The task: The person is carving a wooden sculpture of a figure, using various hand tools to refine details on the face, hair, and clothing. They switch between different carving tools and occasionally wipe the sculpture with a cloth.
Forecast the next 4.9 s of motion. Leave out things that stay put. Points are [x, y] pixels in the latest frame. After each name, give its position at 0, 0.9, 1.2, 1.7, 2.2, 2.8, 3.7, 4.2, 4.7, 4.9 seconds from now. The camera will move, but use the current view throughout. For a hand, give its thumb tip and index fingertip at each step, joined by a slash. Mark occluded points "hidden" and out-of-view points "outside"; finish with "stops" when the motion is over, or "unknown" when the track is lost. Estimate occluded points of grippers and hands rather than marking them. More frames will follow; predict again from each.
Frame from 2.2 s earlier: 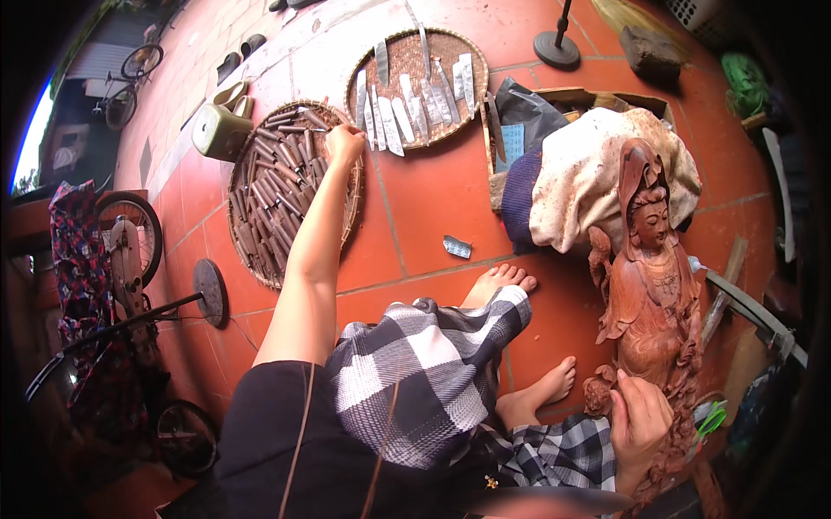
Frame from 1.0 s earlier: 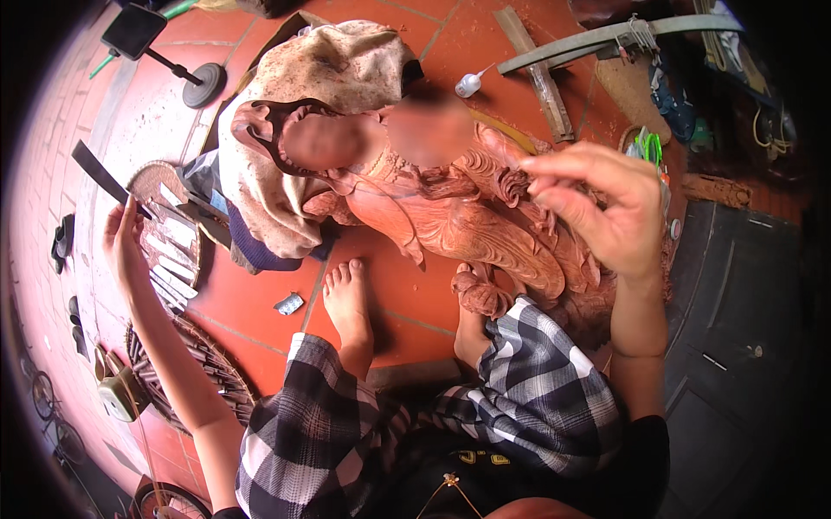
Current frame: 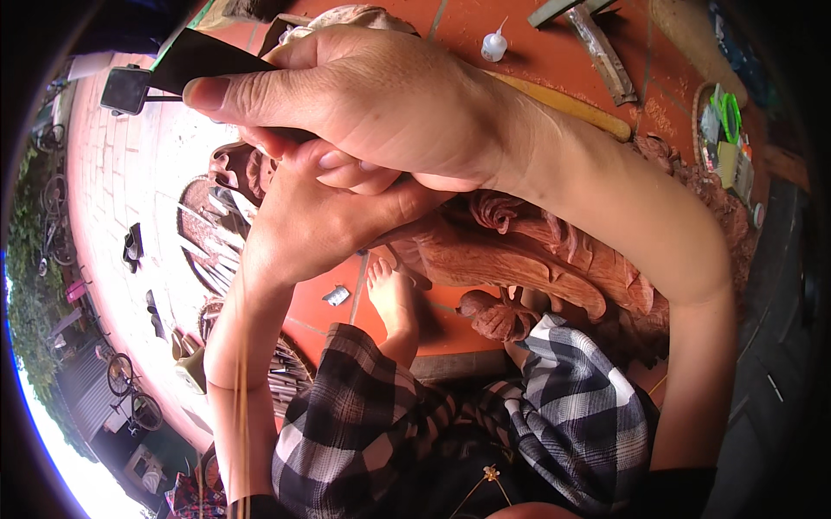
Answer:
wide tapered steel scraper blade: [240, 75] [263, 45] [257, 39] [275, 65] [275, 51] [249, 65] outside [654, 49] [679, 113] [655, 280]
left hand: [427, 201]/[418, 169] [434, 195]/[424, 167] [427, 196]/[416, 169] [430, 200]/[423, 172] [435, 197]/[426, 174] [436, 203]/[436, 178] [196, 235]/[205, 210] [206, 258]/[218, 238] [259, 298]/[270, 281] [310, 297]/[319, 283]
right hand: [202, 106]/[272, 158] [218, 97]/[257, 124] [224, 106]/[279, 151] [230, 103]/[303, 158] [221, 83]/[323, 158] [204, 128]/[315, 178] unknown

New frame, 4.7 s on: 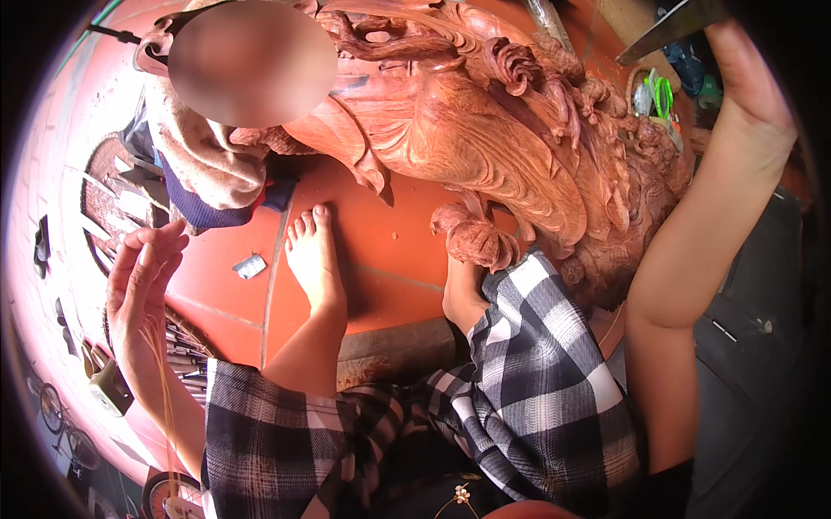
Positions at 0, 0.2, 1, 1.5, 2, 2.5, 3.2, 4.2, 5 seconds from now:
wide tapered steel scraper blade: [673, 29] [684, 160] [526, 292] [471, 344] [467, 329] [457, 304] [94, 223] hidden hidden
left hand: [149, 259]/[165, 239] [211, 247]/[224, 233] [418, 344]/[416, 329] [378, 367]/[367, 355] [369, 370]/[357, 356] [367, 357]/[357, 345] [123, 228]/[124, 234] [140, 227]/[151, 233] [269, 292]/[267, 304]

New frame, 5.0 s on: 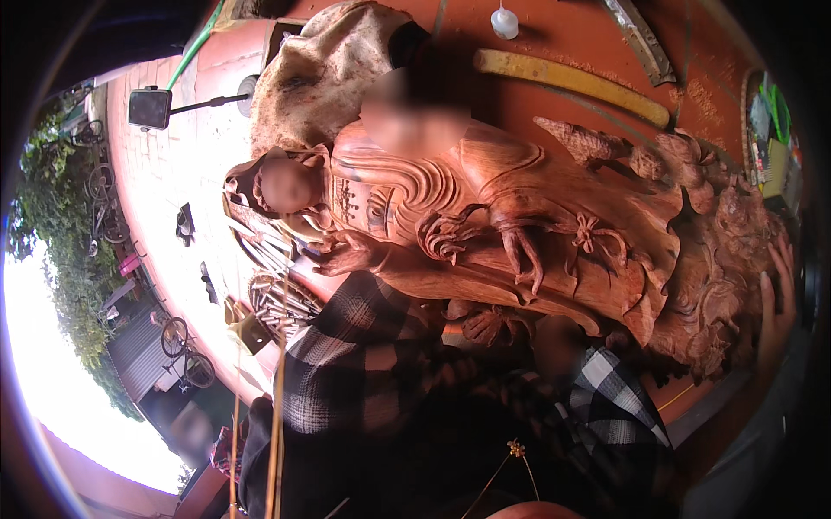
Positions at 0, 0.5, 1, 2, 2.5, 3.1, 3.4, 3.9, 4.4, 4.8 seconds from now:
narrow tapered steel scraper blade: hidden hidden hidden hidden [235, 284] [546, 382] [617, 371] [609, 354] [624, 351] [616, 340]
left hand: [390, 293]/[388, 300] [417, 295]/[416, 304] [364, 246]/[372, 252] [278, 272]/[279, 278] [482, 266]/[476, 245] [375, 353]/[381, 353] [502, 432]/[566, 412] [503, 402]/[550, 322] [503, 388]/[559, 316] [500, 389]/[549, 306]

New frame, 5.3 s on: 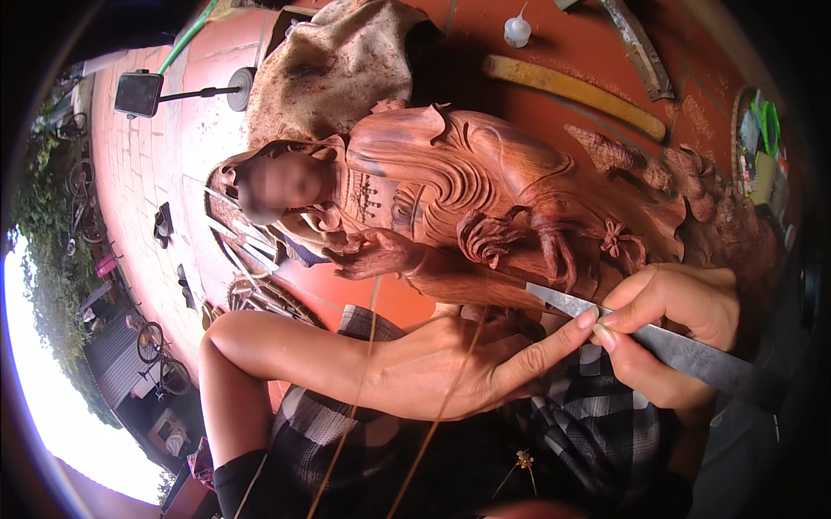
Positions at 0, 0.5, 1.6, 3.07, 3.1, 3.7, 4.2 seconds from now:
narrow tapered steel scraper blade: [656, 340] [625, 337] [606, 358] [547, 392] [555, 395] [557, 374] [538, 333]
left hand: [513, 393]/[580, 322] [478, 399]/[528, 381] [588, 481]/[574, 458] [458, 319]/[519, 324] [463, 317]/[525, 323] [472, 298]/[534, 313] [464, 295]/[535, 324]
right hand: [610, 333]/[619, 331] [569, 355]/[590, 317] [564, 285]/[569, 243] [488, 296]/[473, 295] [491, 294]/[475, 294] [490, 282]/[474, 277] [480, 279]/[476, 269]

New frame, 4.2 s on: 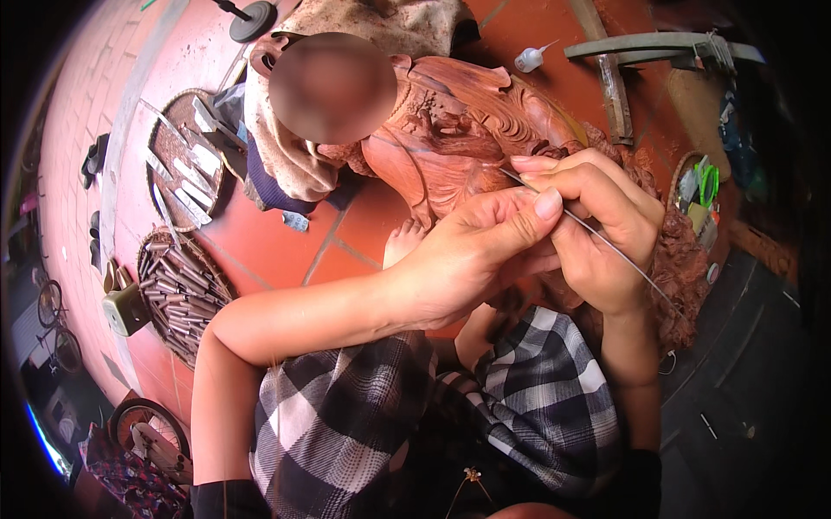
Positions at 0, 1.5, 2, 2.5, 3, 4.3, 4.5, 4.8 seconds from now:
narrow tapered steel scraper blade: [591, 234] [598, 260] [600, 238] [657, 257] [622, 253] [593, 237] [598, 225] [602, 231]
left hand: [540, 191]/[582, 231] [549, 234]/[565, 257] [556, 228]/[583, 245] [355, 364]/[377, 322] [487, 376]/[528, 305] [574, 247]/[580, 274] [580, 233]/[594, 262] [583, 234]/[594, 255]
right hand: [536, 192]/[539, 180] [542, 219]/[536, 190] [541, 210]/[538, 188] [629, 254]/[641, 238] [588, 248]/[593, 230] [549, 214]/[548, 199] [550, 210]/[549, 193] [555, 210]/[552, 195]

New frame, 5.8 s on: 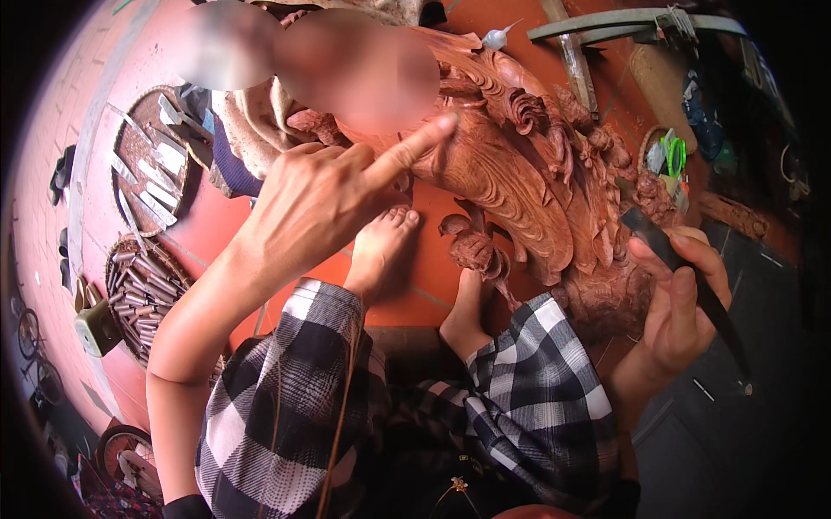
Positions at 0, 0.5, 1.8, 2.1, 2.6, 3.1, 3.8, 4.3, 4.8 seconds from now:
narrow tapered steel scraper blade: [695, 285] [665, 322] [677, 294] [685, 276] [403, 330] [396, 342] [664, 261] [676, 244] [597, 216]
left hand: [381, 201]/[425, 119] [413, 264]/[436, 206] [370, 301]/[370, 292] [361, 304]/[359, 290] [348, 309]/[349, 297] [360, 306]/[359, 293] [336, 291]/[340, 282] [342, 283]/[344, 274] [343, 281]/[346, 273]
right hand: [683, 268]/[668, 228] [643, 304]/[654, 279] [663, 279]/[647, 266] [622, 318]/[620, 310] [446, 365]/[464, 351] [444, 372]/[454, 358] [610, 261]/[626, 240] [636, 203]/[628, 214] [565, 178]/[583, 162]

